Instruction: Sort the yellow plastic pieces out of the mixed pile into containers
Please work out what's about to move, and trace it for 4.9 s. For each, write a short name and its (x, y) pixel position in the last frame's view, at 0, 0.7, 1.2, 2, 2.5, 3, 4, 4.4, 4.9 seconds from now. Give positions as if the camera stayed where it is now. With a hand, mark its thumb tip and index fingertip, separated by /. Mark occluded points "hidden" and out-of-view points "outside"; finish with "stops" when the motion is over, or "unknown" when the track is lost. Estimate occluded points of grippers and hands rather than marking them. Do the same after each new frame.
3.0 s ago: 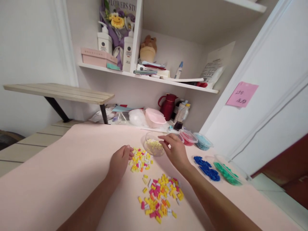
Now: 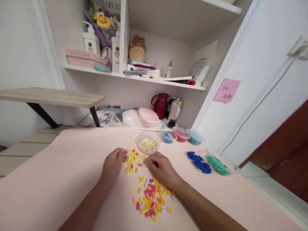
right hand: (150, 164)/(144, 164) (149, 171)/(143, 167) (153, 162)/(148, 162) (167, 144)/(163, 143) (159, 160)/(156, 157) (160, 160)/(157, 159) (147, 164)/(139, 159) (154, 164)/(146, 161) (148, 168)/(144, 161)

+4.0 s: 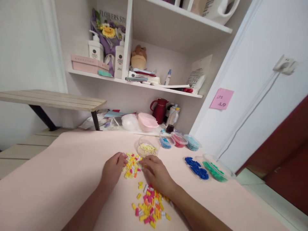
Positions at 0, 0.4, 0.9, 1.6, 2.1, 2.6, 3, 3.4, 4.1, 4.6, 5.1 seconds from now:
small pale yellow plastic piece: hidden hidden hidden (150, 172) (154, 173) (150, 175) (150, 172) (158, 160) hidden hidden hidden
right hand: (147, 169)/(139, 164) (153, 169)/(146, 166) (147, 174)/(144, 166) (152, 173)/(151, 173) (158, 174)/(156, 175) (153, 175)/(147, 175) (151, 173)/(150, 173) (159, 161)/(159, 162) (161, 140)/(156, 139) (152, 176)/(150, 176) (155, 170)/(151, 171)

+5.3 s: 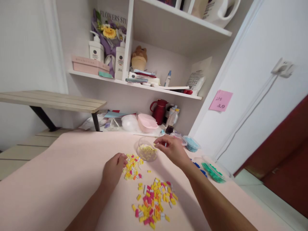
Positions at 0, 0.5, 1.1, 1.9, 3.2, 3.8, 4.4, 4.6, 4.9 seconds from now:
small pale yellow plastic piece: hidden hidden hidden hidden hidden (140, 172) (147, 173) (147, 174) (150, 160)
right hand: (157, 145)/(155, 146) (154, 155)/(147, 152) (143, 179)/(134, 175) (147, 180)/(137, 174) (149, 176)/(141, 174) (148, 175)/(140, 173) (151, 174)/(146, 173) (150, 176)/(148, 176) (154, 161)/(151, 160)

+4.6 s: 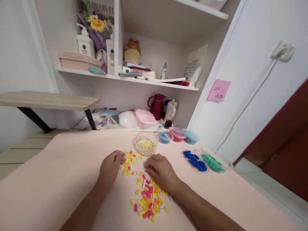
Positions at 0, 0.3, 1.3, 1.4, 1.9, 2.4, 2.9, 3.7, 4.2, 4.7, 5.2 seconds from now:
small pale yellow plastic piece: (145, 169) (147, 155) hidden hidden hidden hidden hidden hidden hidden hidden hidden
small pale yellow plastic piece: hidden hidden hidden hidden (143, 167) (146, 168) (156, 141) hidden hidden hidden hidden
right hand: (148, 171)/(146, 171) (151, 155)/(148, 155) (142, 168)/(135, 167) (144, 168)/(140, 169) (145, 170)/(141, 168) (148, 171)/(145, 170) (157, 142)/(154, 140) (139, 178)/(130, 169) (138, 180)/(133, 178) (141, 181)/(134, 173) (143, 174)/(136, 171)

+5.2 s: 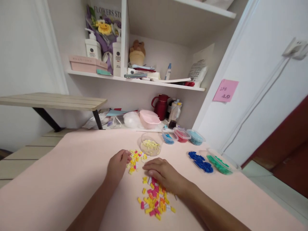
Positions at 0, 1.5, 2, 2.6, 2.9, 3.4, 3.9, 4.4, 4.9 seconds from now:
right hand: (149, 172)/(142, 170) (166, 153)/(159, 143) (142, 188)/(134, 178) (142, 186)/(134, 175) (146, 180)/(137, 170) (152, 163)/(144, 161) (148, 171)/(142, 168) (150, 171)/(147, 172) (152, 169)/(149, 171)

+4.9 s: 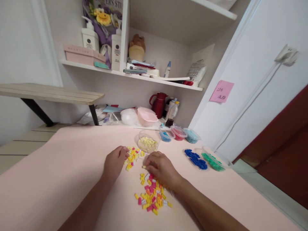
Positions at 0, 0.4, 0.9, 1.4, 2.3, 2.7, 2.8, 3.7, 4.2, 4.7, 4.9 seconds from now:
small pale yellow plastic piece: hidden hidden hidden (129, 171) (133, 158) hidden hidden hidden hidden hidden hidden
small pale yellow plastic piece: hidden hidden hidden hidden hidden hidden hidden (145, 151) (147, 163) (154, 153) (155, 136)
right hand: (149, 166)/(147, 168) (155, 134)/(152, 132) (133, 168)/(125, 168) (143, 172)/(137, 170) (136, 158)/(133, 160) (160, 130)/(153, 127) (161, 135)/(154, 131) (152, 159)/(144, 152) (151, 163)/(146, 164) (157, 154)/(154, 154) (157, 137)/(154, 137)

